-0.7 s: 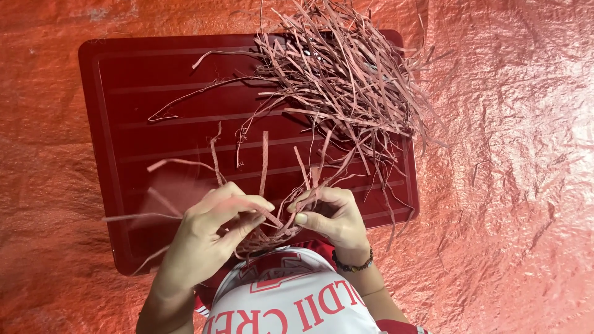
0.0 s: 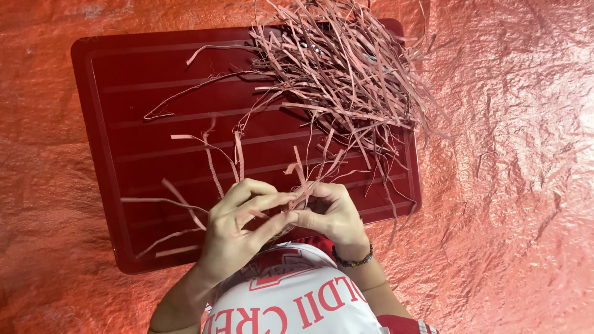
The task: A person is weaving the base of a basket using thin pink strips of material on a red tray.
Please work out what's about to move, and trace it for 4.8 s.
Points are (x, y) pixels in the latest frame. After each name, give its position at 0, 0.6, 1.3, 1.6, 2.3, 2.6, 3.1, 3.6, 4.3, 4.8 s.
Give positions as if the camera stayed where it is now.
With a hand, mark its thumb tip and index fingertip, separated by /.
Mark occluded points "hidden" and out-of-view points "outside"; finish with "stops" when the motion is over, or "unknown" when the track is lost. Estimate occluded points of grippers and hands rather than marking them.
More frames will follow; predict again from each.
partly woven pink basket base: (274, 223) (285, 220) (286, 218) (289, 217) (241, 230) (225, 240) (227, 245) (238, 246) (239, 253) (245, 257)
single thin pink strip: hidden hidden hidden hidden hidden hidden (442, 60) (407, 72) (446, 65) (496, 85)
left hand: (291, 216)/(289, 196) (277, 214)/(284, 210) (283, 213)/(285, 210) (270, 210)/(269, 207) (214, 225)/(206, 224) (194, 237)/(185, 239) (198, 240)/(195, 240) (212, 242)/(209, 242) (213, 247)/(211, 248) (222, 252)/(221, 251)
right hand: (289, 216)/(288, 203) (304, 207)/(290, 211) (293, 203)/(294, 199) (310, 200)/(316, 173) (351, 97)/(362, 99) (359, 100)/(363, 103) (417, 119)/(422, 119) (402, 118)/(404, 114) (432, 126)/(426, 130) (414, 146)/(416, 151)

